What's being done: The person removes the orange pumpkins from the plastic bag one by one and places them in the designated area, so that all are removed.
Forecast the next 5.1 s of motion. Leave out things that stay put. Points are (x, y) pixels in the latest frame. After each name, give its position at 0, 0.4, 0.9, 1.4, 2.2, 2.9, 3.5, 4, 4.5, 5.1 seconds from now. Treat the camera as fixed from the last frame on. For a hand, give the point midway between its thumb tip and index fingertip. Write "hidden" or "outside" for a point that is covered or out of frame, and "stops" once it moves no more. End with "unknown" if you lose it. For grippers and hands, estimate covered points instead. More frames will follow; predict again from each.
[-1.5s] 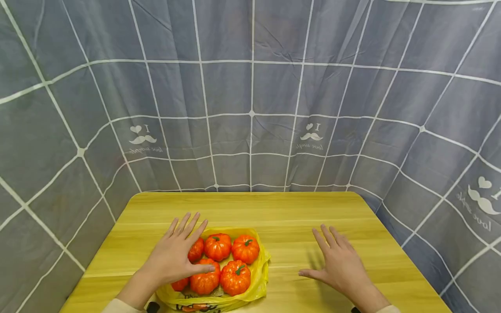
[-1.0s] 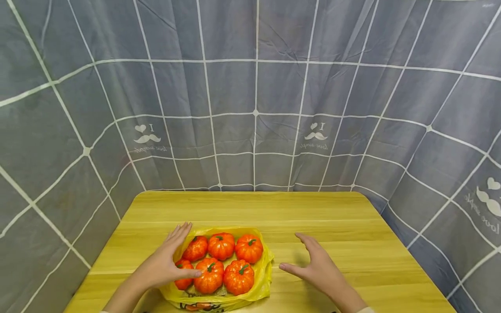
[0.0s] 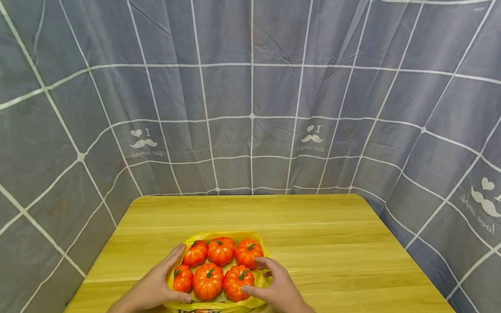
small orange pumpkin: (239, 283) (239, 281) (239, 281) (240, 273) (240, 269) (238, 267) (245, 255) (280, 235) (308, 230) (323, 233)
yellow plastic bag: (220, 274) (220, 274) (220, 273) (221, 267) (221, 264) stops
right hand: (245, 272) (242, 277) (238, 280) (238, 273) (237, 268) (235, 266) (243, 254) (278, 234) (307, 229) (322, 232)

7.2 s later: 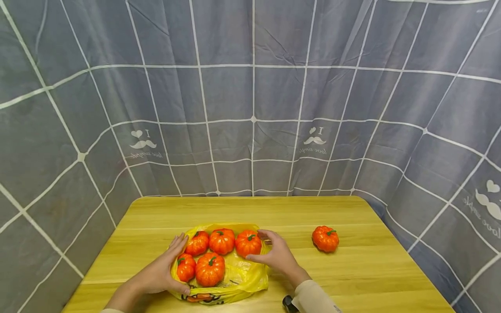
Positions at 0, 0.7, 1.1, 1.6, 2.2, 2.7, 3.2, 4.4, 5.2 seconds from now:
small orange pumpkin: (248, 244) (248, 243) (248, 244) (249, 244) (250, 241) (251, 236) (264, 229) (318, 218) (359, 227)
right hand: (250, 243) (248, 247) (248, 245) (247, 245) (248, 242) (250, 237) (265, 229) (321, 220) (363, 230)

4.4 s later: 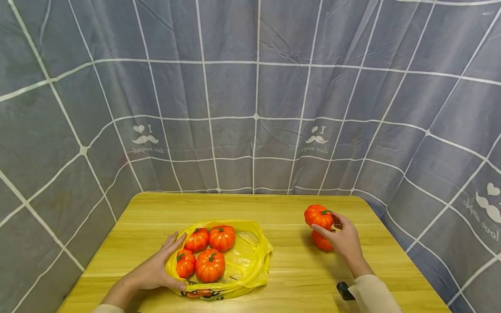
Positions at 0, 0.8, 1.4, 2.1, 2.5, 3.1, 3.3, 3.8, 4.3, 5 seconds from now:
small orange pumpkin: (319, 217) (359, 226) (359, 236) (354, 239) stops
right hand: (321, 219) (362, 229) (361, 240) (355, 244) (358, 242) (362, 229) (359, 224) (332, 213) (287, 220) (248, 238)

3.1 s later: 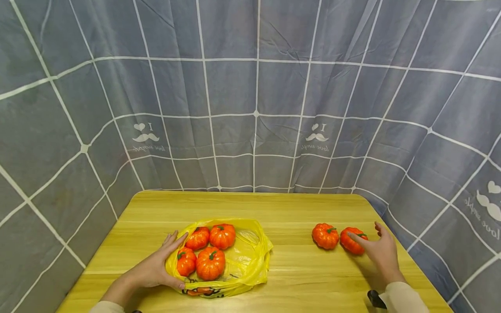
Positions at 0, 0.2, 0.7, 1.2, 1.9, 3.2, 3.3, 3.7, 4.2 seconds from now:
right hand: (362, 229) (360, 223) (332, 212) (287, 219) (248, 236) (212, 263) (210, 265) (210, 270) (214, 261)

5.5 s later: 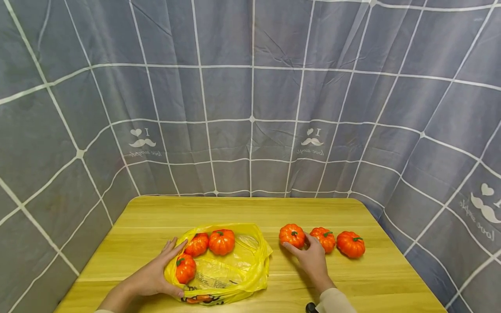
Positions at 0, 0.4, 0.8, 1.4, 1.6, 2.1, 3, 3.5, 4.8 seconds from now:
right hand: (292, 238) (294, 241) (295, 240) (286, 231) (278, 231) (263, 231) (230, 241) (225, 244) (223, 244)

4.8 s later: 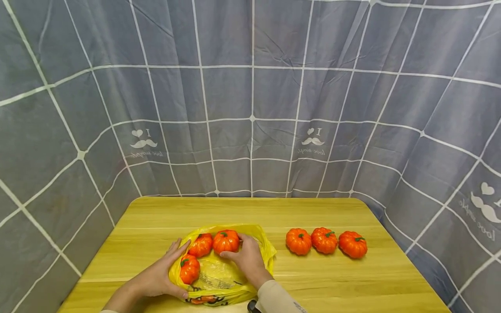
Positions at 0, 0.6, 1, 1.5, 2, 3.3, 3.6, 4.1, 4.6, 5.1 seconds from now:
small orange pumpkin: (226, 243) (237, 242) (256, 239) (293, 243) (328, 258) (356, 270) stops
right hand: (225, 245) (238, 245) (258, 242) (295, 246) (332, 263) (359, 274) (360, 273) (357, 247) (320, 228) (272, 233)

